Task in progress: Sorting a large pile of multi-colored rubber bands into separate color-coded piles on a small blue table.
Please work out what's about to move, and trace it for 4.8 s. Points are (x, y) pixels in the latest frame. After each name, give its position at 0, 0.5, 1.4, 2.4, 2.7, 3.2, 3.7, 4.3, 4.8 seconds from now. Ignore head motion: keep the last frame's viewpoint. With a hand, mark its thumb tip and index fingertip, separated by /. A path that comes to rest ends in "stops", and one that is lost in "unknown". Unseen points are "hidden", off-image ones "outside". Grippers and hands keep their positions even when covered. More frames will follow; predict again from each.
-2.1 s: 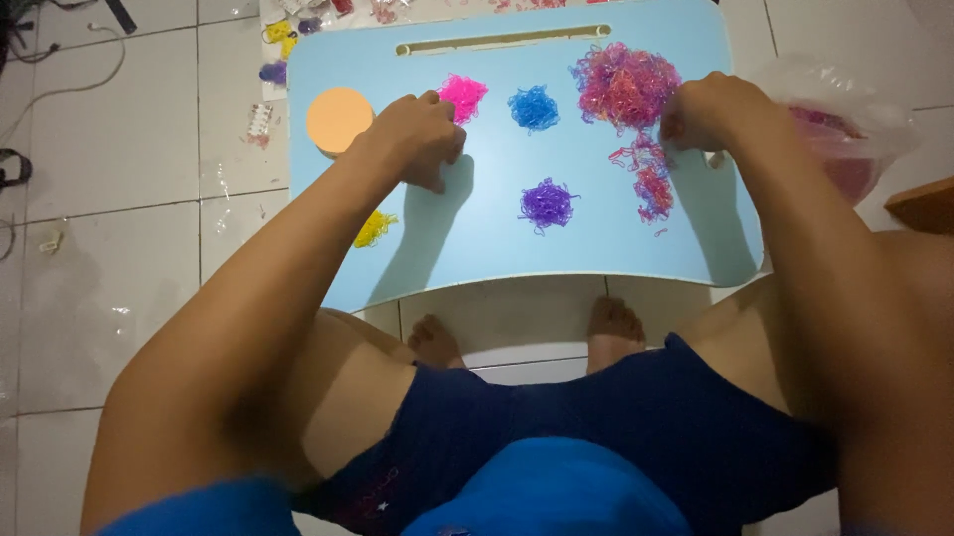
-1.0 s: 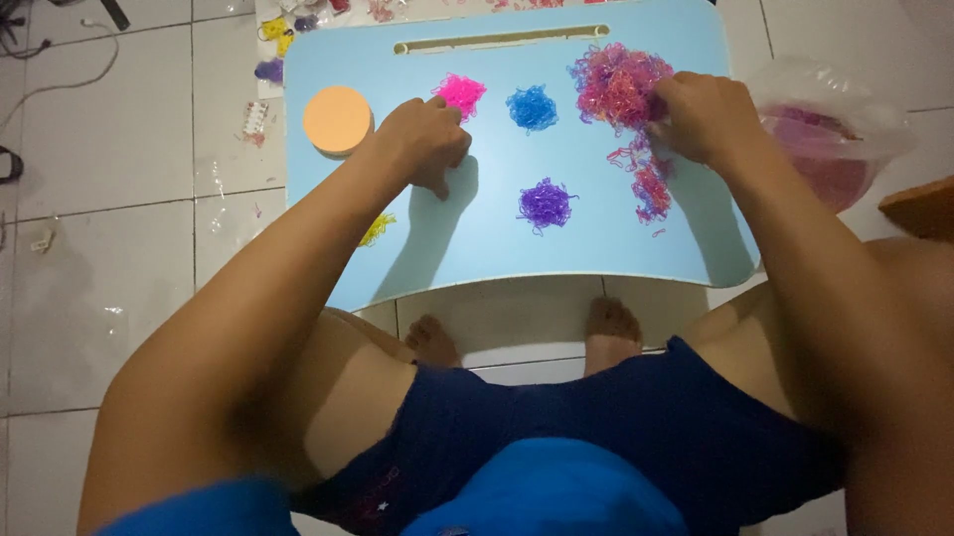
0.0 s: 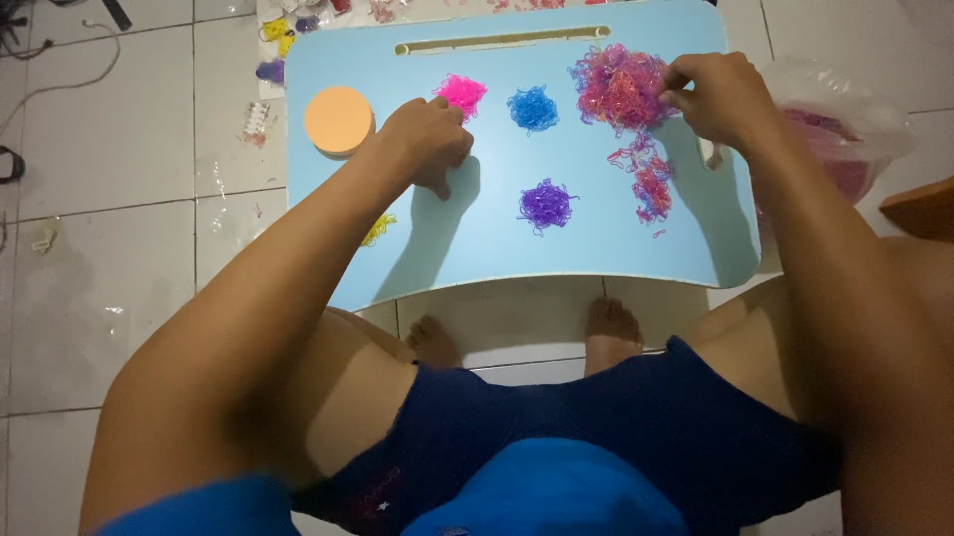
pink rubber band: (663, 95) (616, 97) (459, 77) hidden hidden hidden hidden hidden hidden
left hand: (438, 191)/(453, 159) (520, 149)/(521, 119) (442, 79)/(455, 71) (546, 193)/(552, 170) (541, 222)/(560, 192) (540, 221)/(559, 191) (541, 222)/(558, 192) (580, 146)/(578, 140) (568, 141)/(569, 140)
right hand: (669, 98)/(666, 88) (618, 103)/(616, 94) (589, 105)/(589, 91) (686, 122)/(677, 113) (663, 142)/(653, 130) (656, 134)/(653, 130) (663, 124)/(655, 113) (591, 126)/(585, 117) (593, 127)/(590, 119)

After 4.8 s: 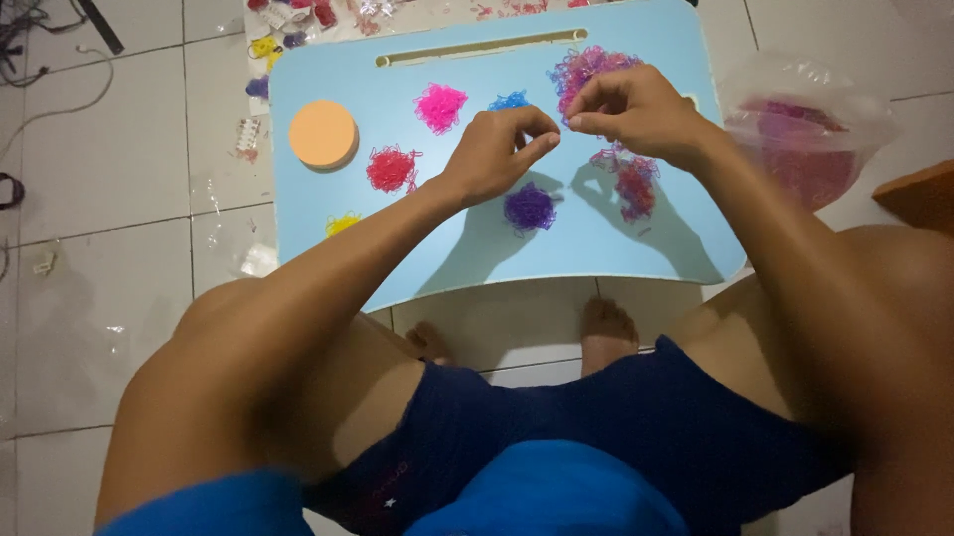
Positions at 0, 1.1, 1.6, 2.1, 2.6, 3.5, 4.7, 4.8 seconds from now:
left hand: (551, 143)/(552, 142) (540, 196)/(534, 171) (538, 197)/(535, 168) (538, 195)/(534, 169) (534, 198)/(533, 170) (535, 199)/(535, 170) (513, 238)/(529, 162) (511, 239)/(530, 163)
right hand: (575, 128)/(571, 120) (656, 133)/(644, 122) (651, 121)/(650, 124) (637, 121)/(633, 112) (630, 131)/(625, 122) (669, 124)/(670, 120) (587, 105)/(579, 101) (590, 119)/(574, 119)

